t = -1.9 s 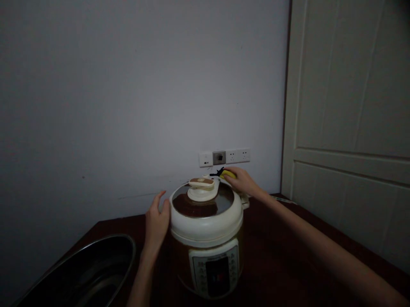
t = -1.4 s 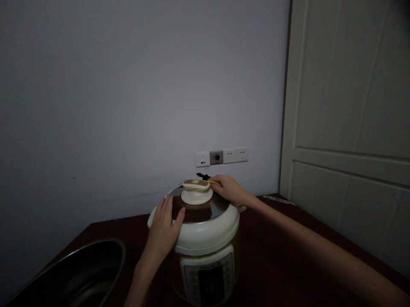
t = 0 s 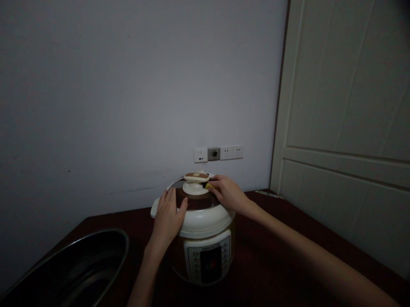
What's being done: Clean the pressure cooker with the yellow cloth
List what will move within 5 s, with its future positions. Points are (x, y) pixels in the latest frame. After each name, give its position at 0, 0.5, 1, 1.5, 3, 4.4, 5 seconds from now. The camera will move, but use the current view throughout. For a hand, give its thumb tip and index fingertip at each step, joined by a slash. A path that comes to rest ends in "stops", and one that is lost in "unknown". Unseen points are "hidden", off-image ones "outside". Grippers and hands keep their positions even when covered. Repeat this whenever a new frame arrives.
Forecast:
yellow cloth with black trim: (210, 186) (211, 180) (198, 194) (181, 191) (212, 171) (213, 174) (192, 174)
right hand: (209, 189)/(205, 190) (210, 182)/(210, 186) (202, 199)/(197, 195) (185, 195)/(185, 195) (208, 166)/(207, 170) (206, 168)/(208, 174) (188, 172)/(184, 174)

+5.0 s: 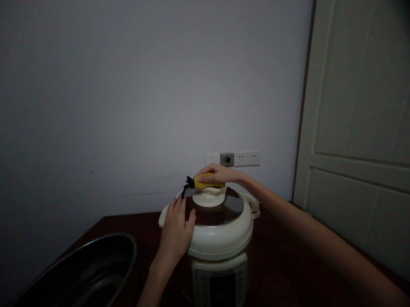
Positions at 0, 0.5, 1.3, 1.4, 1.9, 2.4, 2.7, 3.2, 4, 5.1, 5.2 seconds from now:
yellow cloth with black trim: (202, 182) (212, 186) (214, 187) (218, 189) (194, 186) (227, 177) (225, 186) (215, 183) (208, 196) (199, 208) (188, 194)
left hand: (192, 210)/(187, 198) (193, 211)/(188, 199) (193, 210)/(189, 198) (193, 210)/(188, 199) (193, 210)/(188, 199) (191, 208)/(187, 196) (192, 190)/(184, 179) (215, 178)/(211, 167) (208, 195)/(214, 190) (192, 205)/(205, 198) (182, 193)/(194, 183)
right hand: (198, 180)/(194, 182) (211, 192)/(203, 187) (212, 191)/(204, 186) (215, 194)/(207, 187) (195, 187)/(188, 184) (219, 170)/(215, 160) (215, 176)/(213, 160) (223, 164)/(215, 155) (239, 207)/(234, 200) stops

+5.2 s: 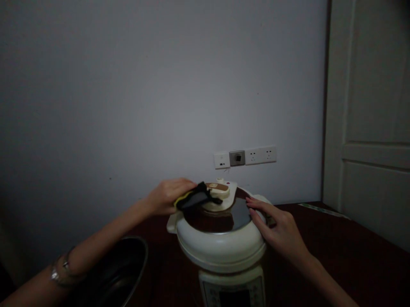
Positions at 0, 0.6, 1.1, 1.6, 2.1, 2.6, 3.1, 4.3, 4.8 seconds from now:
yellow cloth with black trim: (192, 198) (208, 178) (177, 199) (163, 220) (158, 239) (168, 217) (171, 215) (161, 230) (172, 213)
left hand: (186, 198)/(198, 186) (211, 186)/(216, 185) (183, 198)/(188, 197) (161, 226)/(176, 214) (161, 240)/(172, 234) (169, 221)/(180, 218) (172, 218)/(177, 220) (156, 238)/(174, 223) (166, 223)/(182, 210)

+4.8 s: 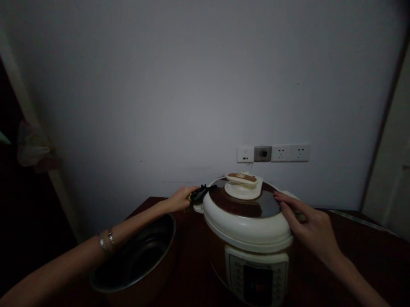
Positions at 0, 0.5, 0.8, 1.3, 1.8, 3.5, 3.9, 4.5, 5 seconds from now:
yellow cloth with black trim: (198, 195) (188, 210) (240, 174) (311, 160) (260, 170) (227, 188) (242, 199) (268, 172) (267, 190)
left hand: (192, 202)/(206, 194) (191, 209)/(206, 210) (246, 168)/(251, 162) (231, 161)/(231, 150) (235, 197)/(221, 180) (229, 211)/(221, 192) unknown
right hand: (283, 207)/(276, 199) (281, 203)/(274, 197) (261, 182)/(253, 162) (309, 156)/(307, 153) (255, 171)/(257, 174) (228, 201)/(220, 194) (256, 206)/(235, 201) (272, 177)/(266, 172) (259, 197)/(253, 192)

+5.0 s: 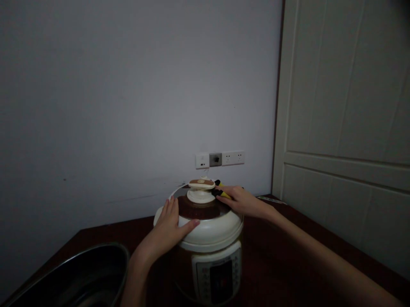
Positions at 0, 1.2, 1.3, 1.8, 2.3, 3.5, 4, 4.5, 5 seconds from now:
yellow cloth with black trim: (222, 192) (188, 150) (181, 151) (192, 177) (185, 184) (196, 181) (196, 194) (183, 160) (204, 178)
left hand: (195, 220)/(180, 200) (190, 146)/(187, 144) (185, 148)/(183, 145) (194, 182)/(198, 180) (189, 188)/(197, 183) (191, 184)/(199, 177) (192, 207)/(204, 190) (180, 170)/(189, 162) (204, 182)/(210, 180)
right hand: (217, 199)/(212, 195) (233, 164)/(220, 157) (239, 174)/(229, 167) (229, 200)/(227, 190) stops

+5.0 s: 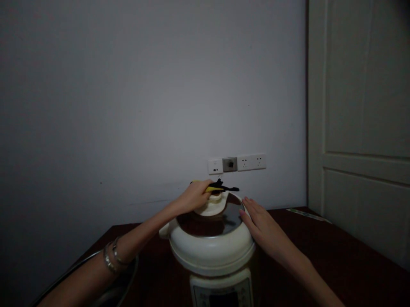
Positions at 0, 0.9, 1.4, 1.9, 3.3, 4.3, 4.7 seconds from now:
yellow cloth with black trim: (210, 188) (203, 208) (231, 179) (227, 175) (215, 185) (222, 176) (219, 185)
left hand: (209, 192)/(217, 189) (198, 214)/(213, 205) (219, 180)/(218, 171) (208, 210)/(206, 193) stops
right hand: (239, 213)/(240, 201) (238, 214)/(239, 199) (242, 184)/(238, 177) (226, 172)/(223, 170) (220, 189)/(206, 185) (230, 181)/(214, 177) (229, 188)/(213, 186)

